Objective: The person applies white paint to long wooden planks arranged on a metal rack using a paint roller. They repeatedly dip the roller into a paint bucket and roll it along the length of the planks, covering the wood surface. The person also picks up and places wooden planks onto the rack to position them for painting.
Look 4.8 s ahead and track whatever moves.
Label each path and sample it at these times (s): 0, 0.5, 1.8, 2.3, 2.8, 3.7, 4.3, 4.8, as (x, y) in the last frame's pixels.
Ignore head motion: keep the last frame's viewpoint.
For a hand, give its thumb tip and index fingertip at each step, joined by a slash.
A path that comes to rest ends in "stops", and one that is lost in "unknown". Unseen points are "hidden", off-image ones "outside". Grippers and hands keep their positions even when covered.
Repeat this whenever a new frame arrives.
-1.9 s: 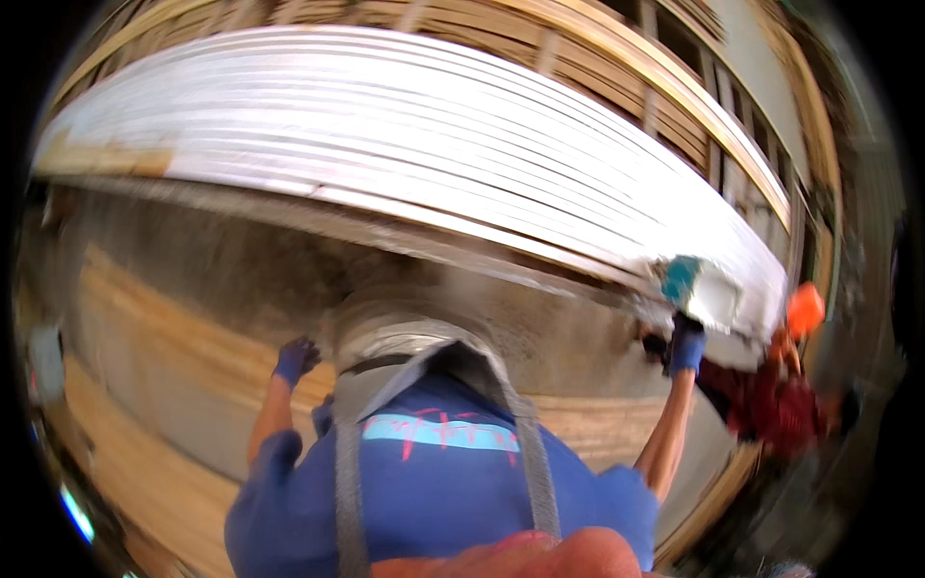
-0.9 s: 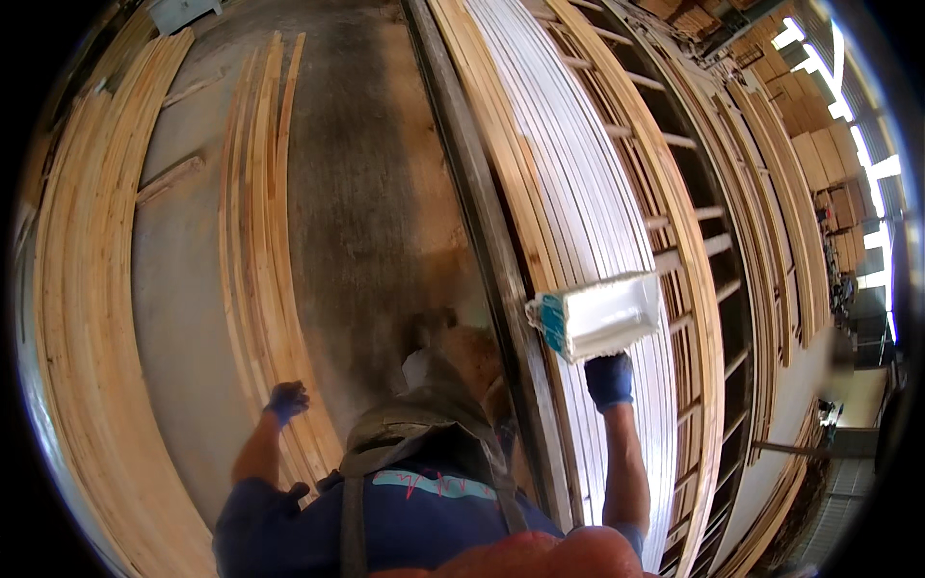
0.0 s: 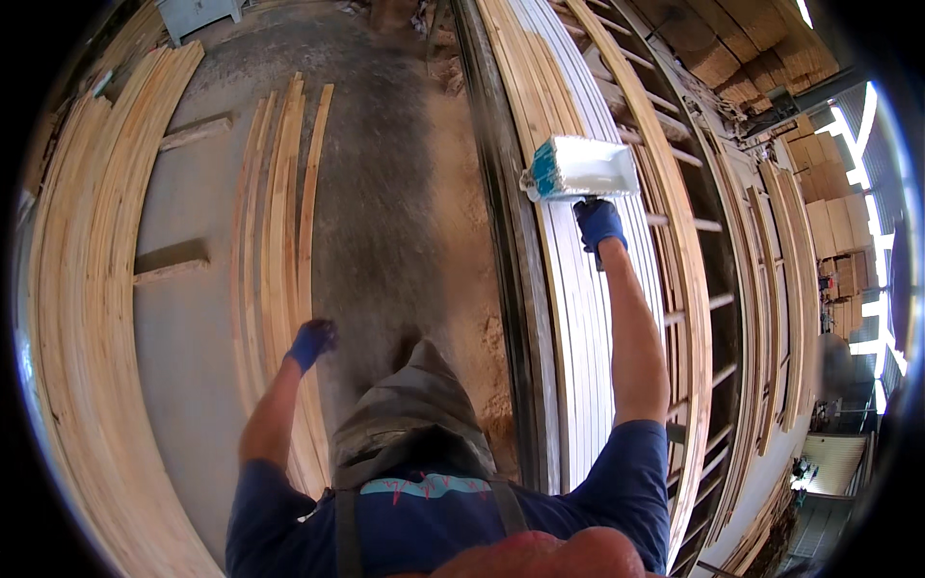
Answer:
white and teal box-shaped paint roller: (581, 169) (576, 165) (641, 577) (672, 350) (667, 349) (534, 56) (636, 223) (665, 401)
left hand: (329, 322)/(334, 325) (344, 431)/(350, 435) (383, 450)/(383, 458) (348, 438)/(350, 445) (331, 331)/(337, 328) (328, 201)/(332, 207) (312, 203)/(312, 206) (379, 184)/(376, 195)
right hand: (576, 203)/(580, 219) (576, 204)/(574, 197) outside (652, 376)/(650, 375) (653, 384)/(648, 393) (536, 88)/(538, 94) (590, 282)/(595, 289) (608, 459)/(596, 465)

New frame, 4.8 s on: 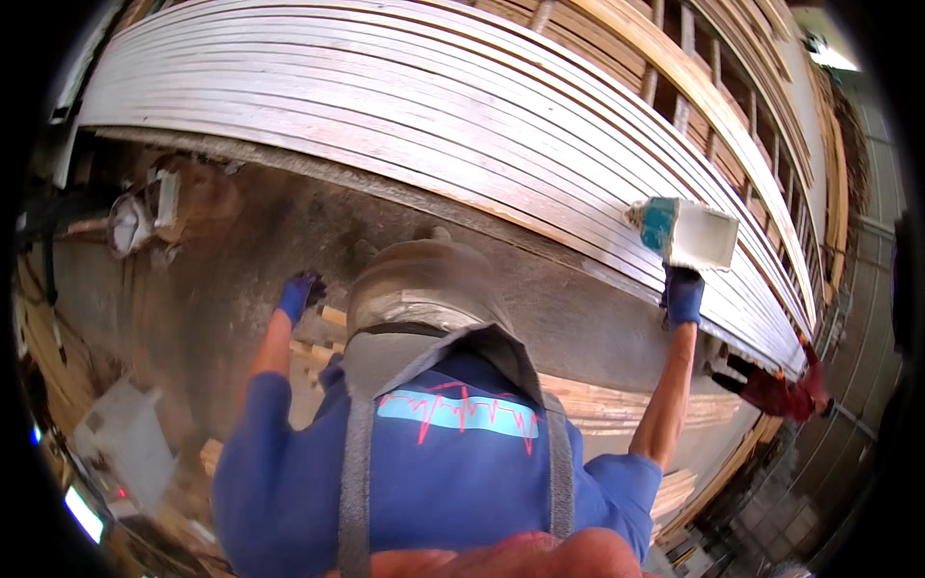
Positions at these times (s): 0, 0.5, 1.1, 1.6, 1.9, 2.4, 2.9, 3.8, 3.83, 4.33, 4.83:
white and teal box-shaped paint roller: (687, 234) (547, 203) (188, 67) (112, 134) (156, 183) (174, 192) (134, 190) stops
bunch of long white-coated wooden planks: hidden hidden hidden hidden hidden hidden hidden (262, 25) (262, 25) (262, 25) (238, 28)
left hand: (311, 274)/(319, 278) (321, 335)/(327, 332) (251, 355)/(257, 352) (260, 347)/(270, 344) (229, 351)/(237, 346) (227, 376)/(233, 374) (194, 316)/(197, 317) (190, 298)/(194, 300) (192, 300)/(195, 303) (184, 275)/(189, 278) (149, 258)/(156, 260)
right hand: (670, 269)/(665, 279) (566, 247)/(570, 237) (196, 93)/(212, 81) (116, 150)/(120, 150) (163, 192)/(167, 186) (177, 201)/(185, 197) (131, 122)/(131, 115) outside outside outside outside/(288, 8)

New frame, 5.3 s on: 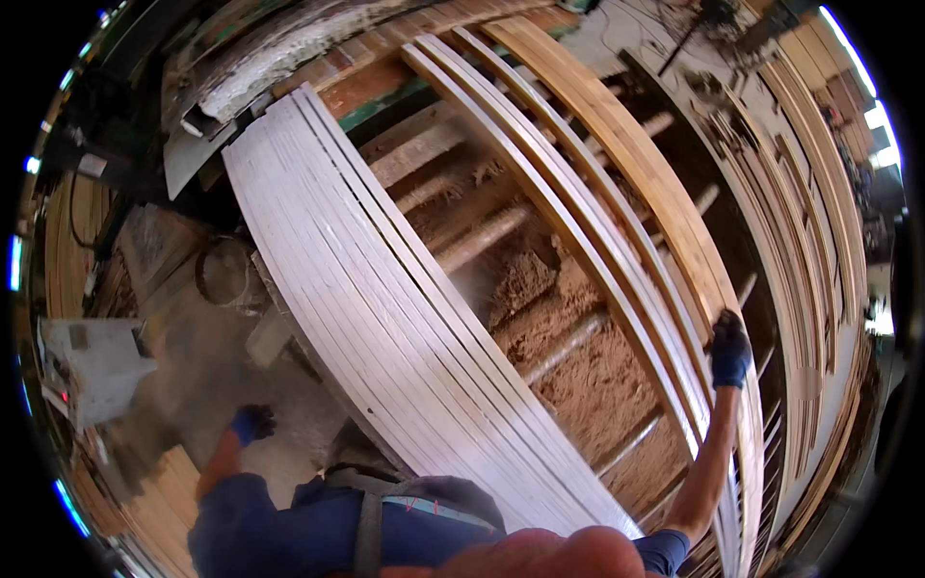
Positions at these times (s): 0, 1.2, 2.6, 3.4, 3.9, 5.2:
bunch of long white-coated wooden planks: (600, 231) (675, 240) (668, 203) stops
bunch of long white-coated wooden planks: (441, 296) (441, 296) (441, 296) (611, 325) (651, 336) (651, 336)
long white-coated wooden plank: hidden hidden hidden (481, 380) (481, 380) (495, 357)
left hand: (263, 405)/(272, 412) (279, 407)/(280, 406) (243, 402)/(252, 408) (285, 381)/(293, 387) (291, 369)/(295, 377) (301, 358)/(308, 367)
right hand: (707, 326)/(708, 323) (702, 326)/(698, 316) (661, 328)/(646, 322) (724, 385)/(714, 379) (595, 447)/(596, 440) (546, 463)/(557, 462)

